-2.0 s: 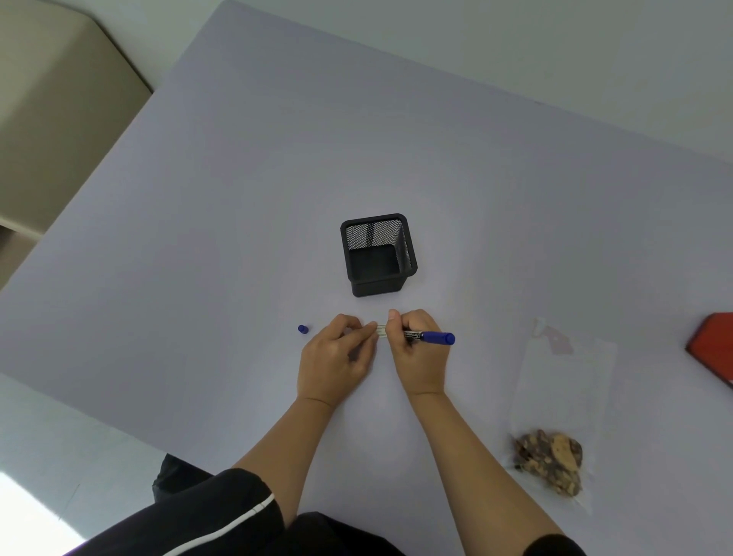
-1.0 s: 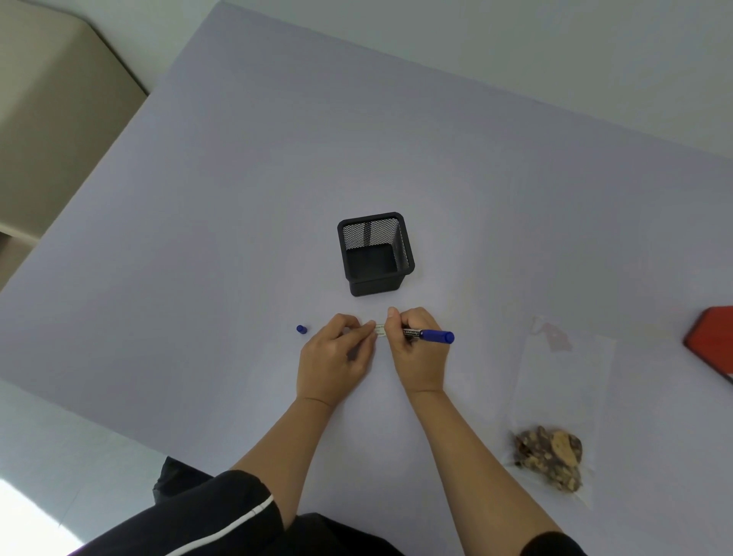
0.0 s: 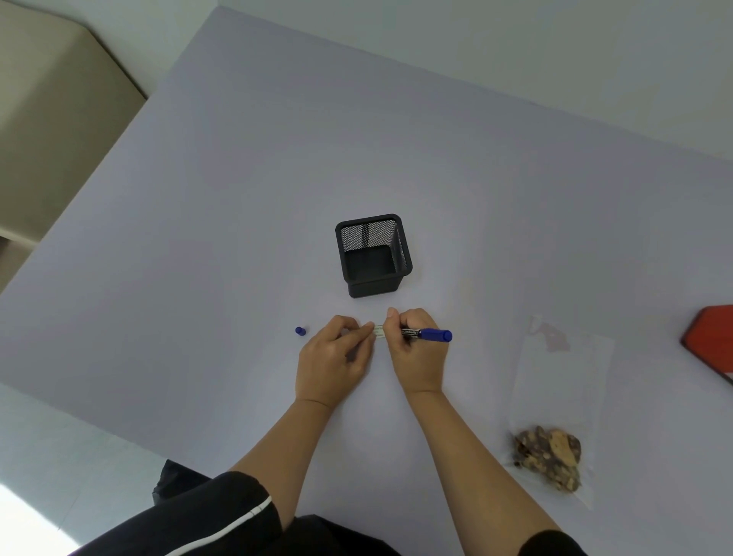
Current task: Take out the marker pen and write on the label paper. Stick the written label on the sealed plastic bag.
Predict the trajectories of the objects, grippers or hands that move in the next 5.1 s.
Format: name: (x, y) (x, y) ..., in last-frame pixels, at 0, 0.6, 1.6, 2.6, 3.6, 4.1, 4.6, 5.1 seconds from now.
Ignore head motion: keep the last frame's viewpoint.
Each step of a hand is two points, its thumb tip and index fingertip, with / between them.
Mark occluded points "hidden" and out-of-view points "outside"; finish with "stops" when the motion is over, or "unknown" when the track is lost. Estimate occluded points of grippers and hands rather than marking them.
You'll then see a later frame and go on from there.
blue marker pen: (417, 334) (482, 315) (536, 289) (500, 285) (379, 245) stops
small blue pen cap: (300, 331) (300, 331) (343, 302) (419, 300) hidden hidden hidden hidden
small written label: (379, 331) (386, 330) (386, 330) (386, 330) (386, 330) (388, 328) (388, 318) (410, 350)
left hand: (370, 334)/(370, 328) (372, 332)/(369, 323) (342, 308)/(352, 296) (406, 292)/(420, 295) (327, 241)/(317, 216) (372, 341)/(370, 327) (375, 312)/(379, 303) (394, 356)/(398, 321)
right hand: (396, 310)/(398, 336) (446, 294)/(434, 318) (526, 262)/(515, 285) (473, 268)/(477, 286) (422, 207)/(442, 170) (400, 326)/(398, 305) (406, 317)/(404, 310) (428, 347)/(425, 339)

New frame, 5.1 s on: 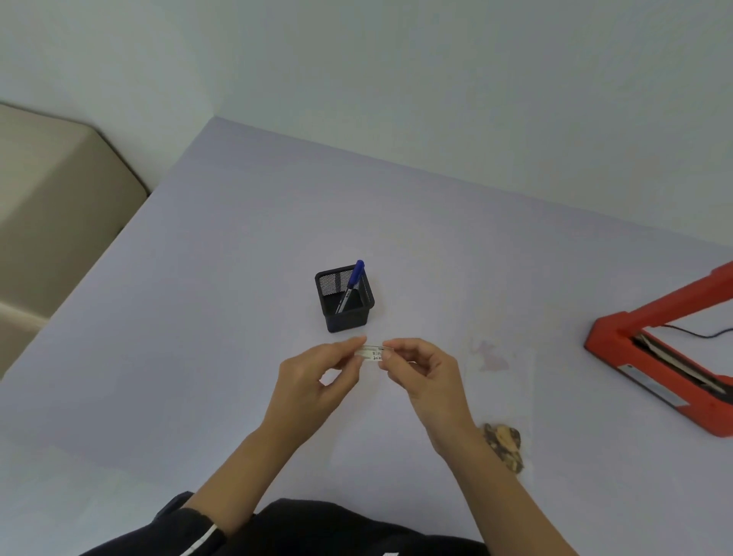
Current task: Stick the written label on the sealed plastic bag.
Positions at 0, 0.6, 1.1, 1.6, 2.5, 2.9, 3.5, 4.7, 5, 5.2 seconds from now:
small written label: (371, 353) (381, 363) (378, 363) (380, 369) (335, 370) (359, 382) (507, 380) stops
left hand: (360, 358)/(362, 336) (364, 369)/(369, 358) (362, 363)/(364, 356) (360, 356)/(369, 367) (312, 372)/(321, 373) (344, 377)/(352, 380) (494, 372)/(493, 376) (489, 375)/(491, 365) (493, 401)/(490, 387) (491, 399)/(485, 386)
right hand: (384, 352)/(380, 345) (390, 360)/(389, 352) (389, 362)/(388, 354) (394, 367)/(386, 356) (370, 372)/(373, 365) (401, 357)/(403, 350) (519, 399)/(526, 380) (515, 384)/(527, 371) stops

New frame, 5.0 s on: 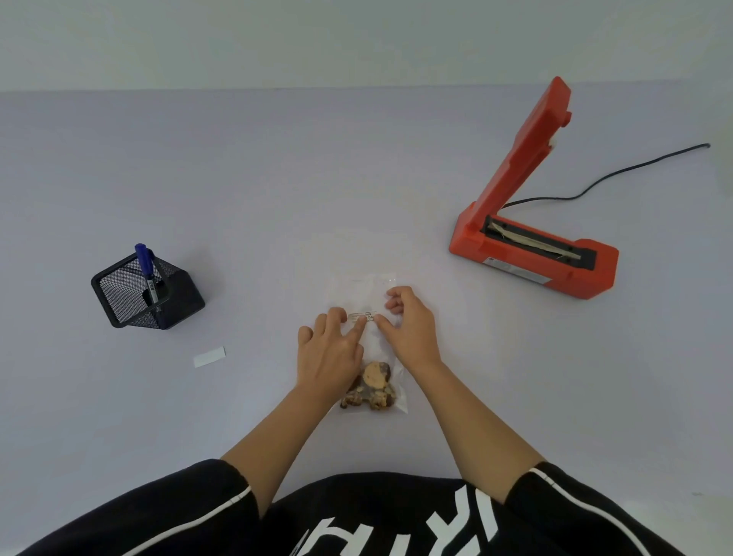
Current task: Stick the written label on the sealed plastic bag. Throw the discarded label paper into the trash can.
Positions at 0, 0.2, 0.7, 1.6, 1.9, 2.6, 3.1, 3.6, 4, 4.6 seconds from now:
small written label: (363, 318) (366, 318) (362, 317) (363, 317) (361, 315) (358, 260) (347, 134) (349, 116) stops
clear plastic bag of dried slices: (368, 347) (368, 347) (368, 347) (368, 347) (368, 347) (358, 290) (348, 165) (351, 148) (347, 140) (349, 140)
left hand: (350, 344)/(354, 327) (348, 343)/(351, 326) (350, 346)/(343, 319) (346, 342)/(349, 302) (339, 328)/(333, 293) (331, 308)/(308, 284) (321, 173)/(312, 164) (324, 151)/(318, 154) (318, 143)/(295, 128) (176, 277)/(105, 256)
right hand: (375, 318)/(386, 298) (376, 318)/(387, 298) (368, 339)/(373, 304) (378, 340)/(372, 302) (389, 330)/(388, 297) (360, 331)/(400, 289) (346, 189)/(384, 159) (350, 165)/(385, 139) (344, 153)/(367, 124) (305, 243)/(320, 208)

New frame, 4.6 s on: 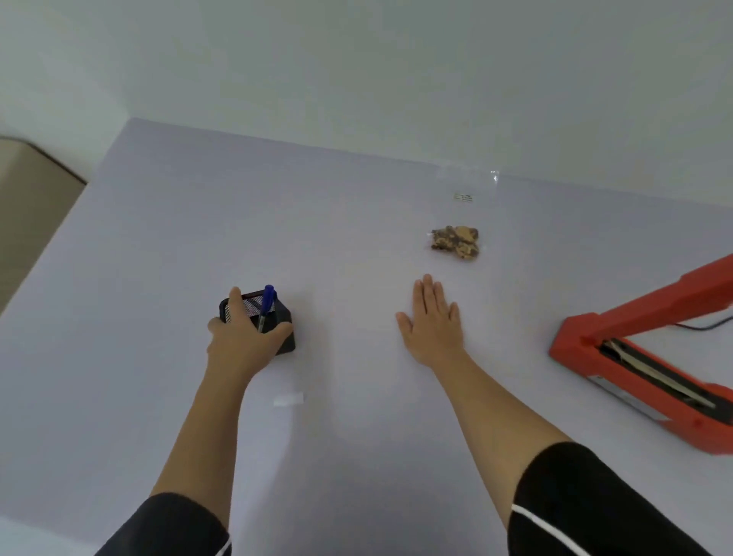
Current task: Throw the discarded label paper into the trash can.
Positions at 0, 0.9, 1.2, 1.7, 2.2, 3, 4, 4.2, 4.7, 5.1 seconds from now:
blue marker pen: (266, 307) (422, 139) (414, 146) stops
white label backing paper: (289, 399) (289, 399) (289, 399) (289, 399) (292, 396) outside hidden hidden hidden hidden
black mesh pen holder: (261, 321) (411, 154) (405, 157) stops
left hand: (288, 322)/(234, 288) (436, 149)/(400, 130) (423, 150)/(381, 128) (261, 387)/(260, 368) (286, 393)/(281, 389) outside outside (210, 546)/(213, 545) outside outside
right hand: (403, 310)/(423, 280) (405, 310)/(427, 278) (404, 308)/(428, 278) (324, 404)/(336, 369) (322, 418)/(337, 379) outside/(147, 550) (214, 522)/(224, 495) (229, 510)/(229, 507) (200, 534)/(211, 510) outside

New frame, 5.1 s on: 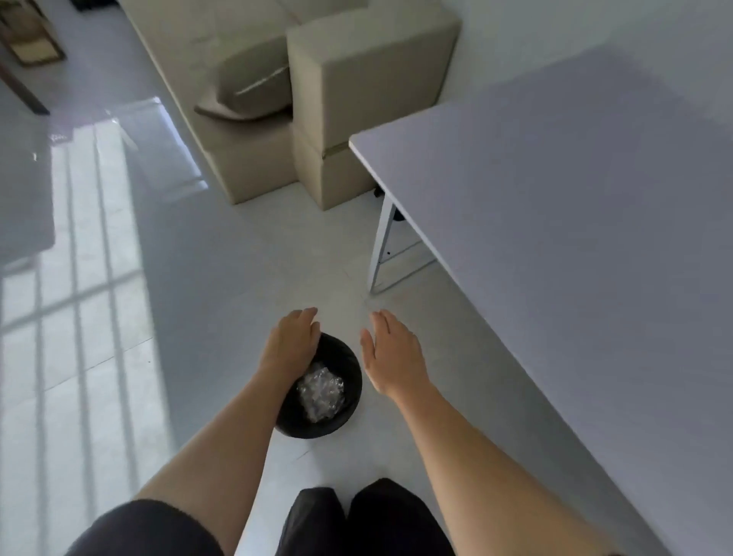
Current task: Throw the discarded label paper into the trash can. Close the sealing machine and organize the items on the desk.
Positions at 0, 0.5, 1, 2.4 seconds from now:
left hand: (315, 317)/(314, 303) (670, 321)/(645, 280) outside outside
right hand: (372, 326)/(381, 310) outside outside outside

